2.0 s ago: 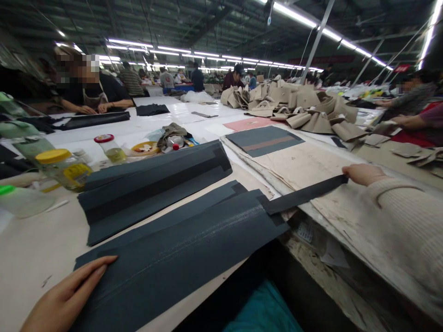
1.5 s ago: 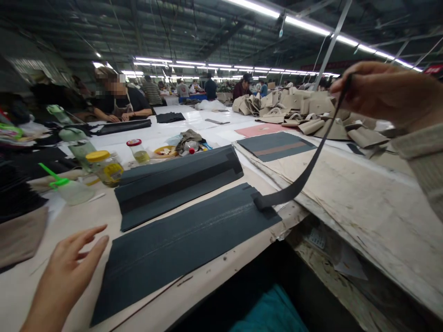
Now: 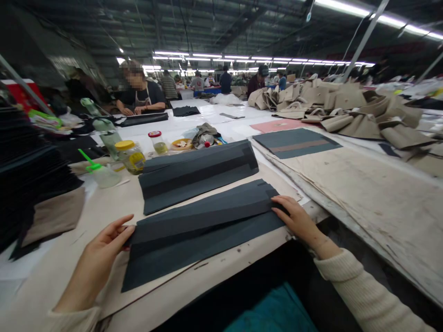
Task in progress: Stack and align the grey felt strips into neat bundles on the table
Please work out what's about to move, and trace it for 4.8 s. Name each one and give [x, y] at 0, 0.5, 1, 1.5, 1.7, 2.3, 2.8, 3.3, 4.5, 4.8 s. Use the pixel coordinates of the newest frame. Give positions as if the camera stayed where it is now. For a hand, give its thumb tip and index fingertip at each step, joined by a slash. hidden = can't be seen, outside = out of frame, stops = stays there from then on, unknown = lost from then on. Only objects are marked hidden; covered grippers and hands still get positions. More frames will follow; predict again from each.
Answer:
long black fabric strip: [204, 218] [208, 222] [209, 225] [207, 225] [208, 224] [211, 219] stops
grey felt panel: [204, 229] [204, 229] [204, 229] [204, 229] [204, 229] [204, 229] [204, 229] [205, 217] [207, 225] [207, 226]
small black fabric patch: [273, 195] [273, 195] [273, 195] [273, 195] [273, 195] [273, 195] [273, 195] hidden [259, 188] [259, 189]
left hand: [137, 225]/[135, 216] [142, 232]/[139, 221] [141, 236]/[140, 224] [127, 240]/[133, 229] [143, 247]/[147, 244] [246, 219]/[251, 210] [278, 221]/[277, 205] [254, 201]/[252, 201] [254, 211]/[254, 206] [256, 214]/[262, 213]
right hand: [276, 210]/[271, 200] [276, 212]/[273, 207] [277, 214]/[274, 208] [277, 213]/[274, 208] [277, 211]/[272, 207] [285, 197]/[282, 191] [283, 199]/[280, 192] [272, 228]/[264, 222] [261, 208]/[259, 197] [266, 207]/[262, 207]

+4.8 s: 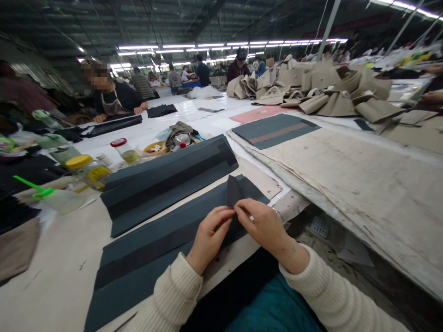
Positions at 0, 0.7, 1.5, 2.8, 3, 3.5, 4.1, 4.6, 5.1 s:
grey felt panel: [173, 245] [178, 247] [181, 242] [178, 241] [177, 241] [177, 242] [179, 242] [180, 242] [182, 240]
small black fabric patch: [234, 190] [245, 191] [240, 190] [239, 192] [238, 192] [236, 193] [239, 192] [238, 194] [235, 196]
left hand: [230, 220]/[236, 217] [241, 211]/[246, 208] [238, 212]/[242, 208] [236, 213]/[240, 210] [234, 213]/[238, 212] [229, 210]/[231, 213] [238, 210]/[238, 214] [231, 206]/[230, 210] [227, 203]/[224, 208]
right hand: [239, 210]/[236, 211] [255, 204]/[252, 204] [249, 214]/[242, 214] [244, 212]/[239, 212] [243, 214]/[236, 215] [242, 212]/[240, 214] [243, 212]/[242, 209] [257, 199]/[257, 199] [267, 198]/[266, 198]

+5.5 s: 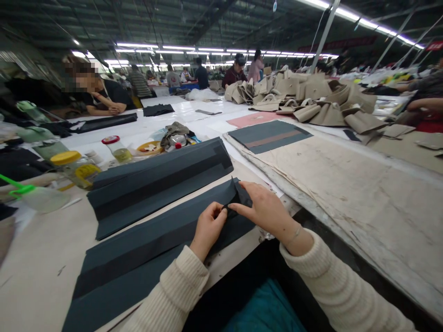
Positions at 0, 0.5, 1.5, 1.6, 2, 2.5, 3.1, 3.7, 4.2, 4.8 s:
grey felt panel: [168, 247] [169, 247] [206, 239] stops
small black fabric patch: [232, 196] [232, 203] [234, 203] [234, 202] [250, 197] stops
left hand: [227, 210]/[225, 214] [223, 210]/[222, 214] [241, 222]/[245, 212] [243, 222]/[246, 212] [239, 208]/[253, 208] [246, 188]/[246, 177] [247, 189]/[251, 180] [246, 189]/[249, 179] [249, 185]/[250, 176] [247, 188]/[249, 177]
right hand: [235, 204]/[239, 185] [247, 197]/[246, 199] [262, 195]/[256, 192] [263, 198]/[258, 193] [249, 211]/[252, 190] [263, 201]/[257, 195] [265, 205]/[257, 202] stops

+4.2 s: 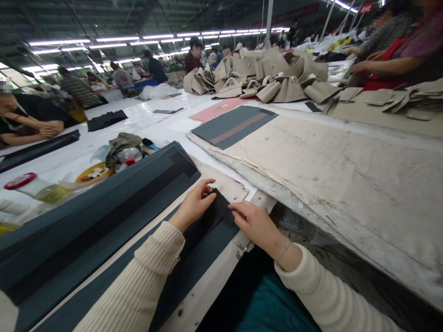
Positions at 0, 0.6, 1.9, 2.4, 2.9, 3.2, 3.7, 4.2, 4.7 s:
long black fabric strip: [177, 267] [177, 267] [177, 267] [177, 267] [112, 310] [157, 280] [155, 271] [174, 256] [178, 250]
left hand: [215, 194]/[216, 182] [216, 197]/[216, 182] [215, 212]/[217, 196] [203, 224]/[201, 216] [207, 229]/[199, 220] [198, 233]/[192, 232] [178, 260]/[174, 250] outside outside
right hand: [236, 213]/[227, 209] [236, 213]/[228, 210] [238, 239]/[229, 225] [232, 225]/[219, 216] [222, 222]/[213, 216] [222, 223]/[214, 215] [222, 223]/[214, 215] [222, 226]/[216, 216] [222, 228]/[218, 216]

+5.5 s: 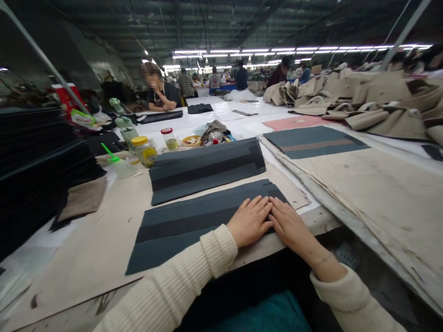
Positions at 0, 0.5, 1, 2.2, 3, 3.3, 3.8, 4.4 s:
grey felt panel: [206, 224] [206, 224] [206, 224] [205, 215] [201, 214] [200, 213] [200, 212] [195, 216]
grey felt panel: hidden hidden hidden [275, 195] [269, 196] [269, 197] [250, 199] [247, 198]
left hand: [270, 224]/[271, 205] [205, 230]/[207, 209] unknown
right hand: [271, 216]/[265, 203] [272, 217]/[266, 203] [296, 217]/[292, 206] [262, 233]/[255, 229] [285, 208]/[288, 207] [281, 195]/[285, 196] [258, 212]/[253, 200] [253, 222]/[246, 206]

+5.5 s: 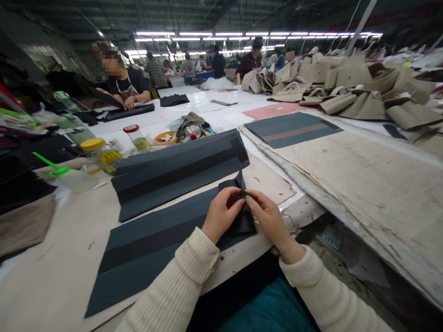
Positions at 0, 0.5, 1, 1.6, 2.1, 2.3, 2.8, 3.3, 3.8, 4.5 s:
left hand: [243, 201]/[243, 193] [238, 198]/[241, 198] [227, 191]/[228, 193] [231, 191]/[231, 192] [240, 197]/[237, 191] [239, 196]/[238, 193] [237, 197]/[240, 195] [234, 198]/[238, 197] [234, 195]/[234, 197] [236, 196]/[234, 198]
right hand: [248, 200]/[244, 193] [247, 204]/[240, 199] [262, 192]/[255, 190] [263, 191]/[257, 188] [245, 200]/[240, 191] [245, 196]/[238, 190] [244, 198]/[238, 194] [242, 201]/[236, 198] [249, 193]/[246, 191] [252, 192]/[249, 191]

